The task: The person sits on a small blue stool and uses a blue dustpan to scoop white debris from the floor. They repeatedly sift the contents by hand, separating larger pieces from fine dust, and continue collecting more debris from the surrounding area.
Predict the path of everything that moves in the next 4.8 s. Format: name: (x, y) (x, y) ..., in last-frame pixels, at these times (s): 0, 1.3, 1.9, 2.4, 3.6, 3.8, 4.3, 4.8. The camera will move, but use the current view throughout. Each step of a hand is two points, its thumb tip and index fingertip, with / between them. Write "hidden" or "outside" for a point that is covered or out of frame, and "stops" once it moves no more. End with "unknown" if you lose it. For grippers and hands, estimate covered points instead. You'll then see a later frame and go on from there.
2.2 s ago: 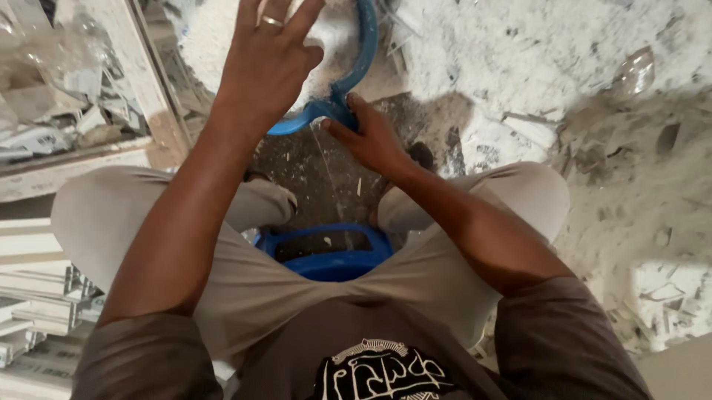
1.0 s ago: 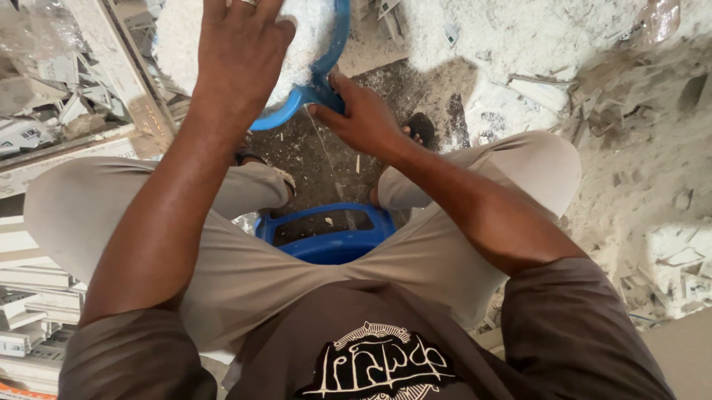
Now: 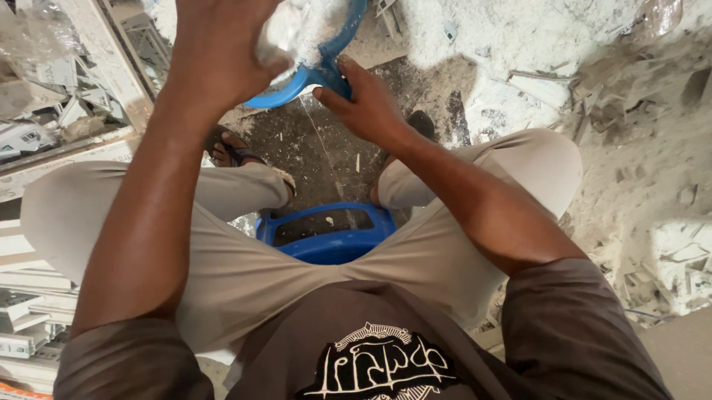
blue plastic dustpan: (278, 33) (267, 21) (285, 33) (287, 28) (277, 19) (273, 22) (268, 24) (273, 11)
left hand: (289, 64)/outside (268, 13)/outside (256, 37)/(246, 26) (274, 21)/(274, 10) (262, 3)/outside (270, 11)/outside outside outside
right hand: (315, 92)/(333, 70) (311, 86)/(328, 68) (321, 93)/(340, 71) (321, 89)/(342, 59) (315, 86)/(340, 54) (314, 90)/(338, 54) (310, 90)/(333, 68) (311, 82)/(334, 69)

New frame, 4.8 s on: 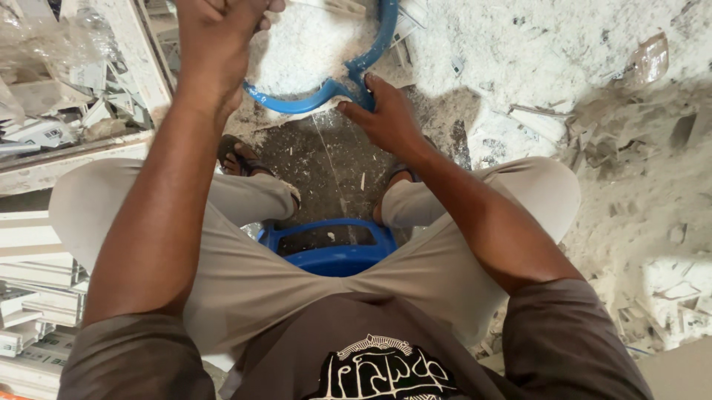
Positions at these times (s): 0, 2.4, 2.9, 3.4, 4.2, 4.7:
blue plastic dustpan: (311, 42) outside (382, 150) outside outside outside
right hand: (338, 105)/(359, 96) outside (368, 136)/(363, 141) outside (512, 5)/(526, 8) (511, 2)/(521, 9)

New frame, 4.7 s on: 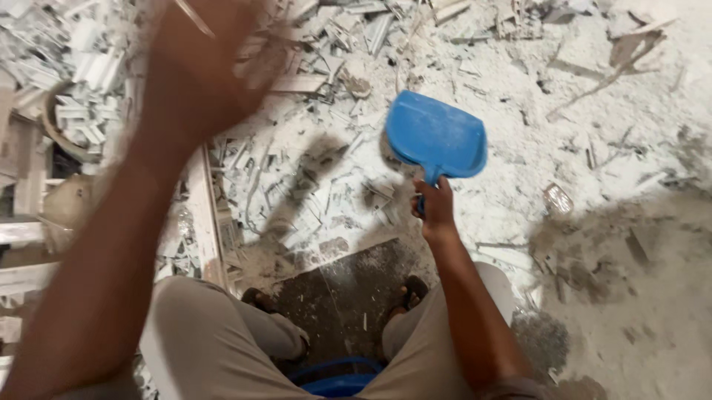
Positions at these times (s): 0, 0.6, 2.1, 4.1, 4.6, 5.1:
blue plastic dustpan: (436, 138) (442, 147) (312, 278) (317, 217) (329, 208) (343, 189)
right hand: (417, 180)/(425, 183) (434, 189)/(432, 185) (314, 306)/(329, 303) (321, 237)/(339, 239) (351, 225)/(364, 233) (365, 206)/(378, 215)

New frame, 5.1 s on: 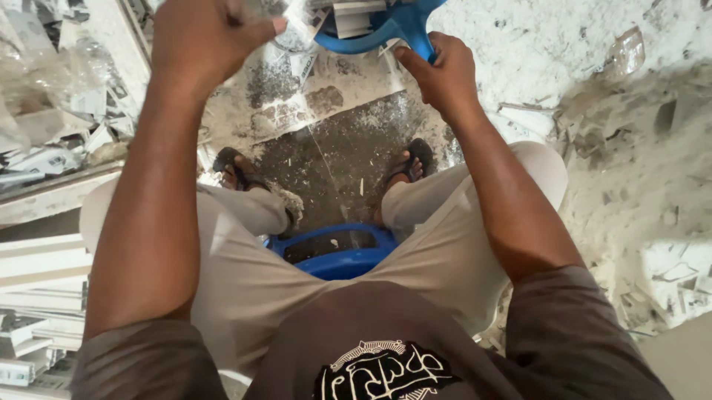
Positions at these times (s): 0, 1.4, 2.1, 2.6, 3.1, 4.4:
blue plastic dustpan: (367, 16) (354, 16) (352, 14) (362, 3) outside (331, 16)
left hand: (279, 24)/(247, 34) (276, 6)/outside (278, 12)/(290, 7) outside (301, 155)/(299, 151) unknown
right hand: (400, 52)/(416, 68) (383, 53)/(401, 70) (383, 51)/(401, 67) (388, 44)/(402, 62) (431, 2)/(442, 37) (358, 64)/(369, 78)

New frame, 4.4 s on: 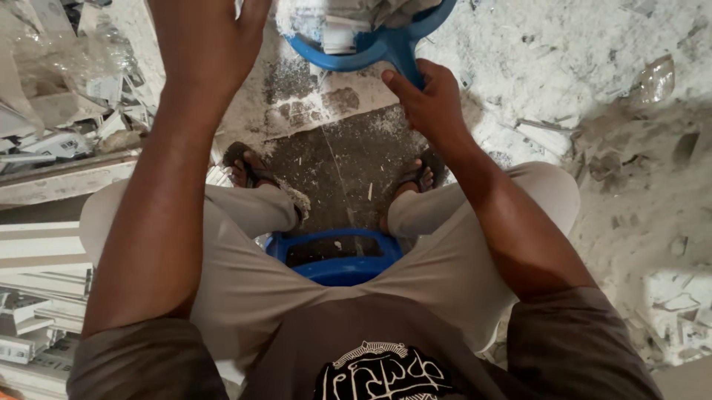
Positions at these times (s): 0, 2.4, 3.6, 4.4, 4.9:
blue plastic dustpan: (365, 22) outside outside (346, 1) (304, 60)
right hand: (388, 75)/(397, 89) (409, 46)/(415, 66) outside/(453, 15) (366, 74)/(380, 90) (336, 121)/(360, 121)

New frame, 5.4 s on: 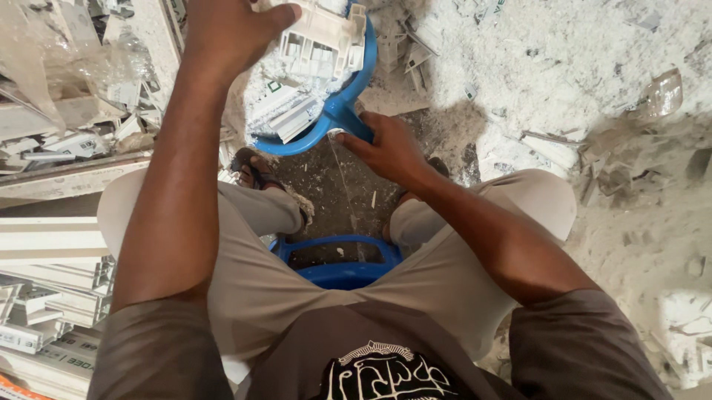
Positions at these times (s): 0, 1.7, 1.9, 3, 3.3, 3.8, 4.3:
blue plastic dustpan: (306, 80) outside outside outside outside (335, 34) (322, 70)
left hand: (291, 15)/outside outside outside unknown
right hand: (339, 138)/(357, 139) (389, 63)/(402, 82) (412, 33)/(423, 57) (439, 10)/(445, 41) (412, 37)/(418, 58) (358, 98)/(376, 111) (347, 122)/(365, 129)

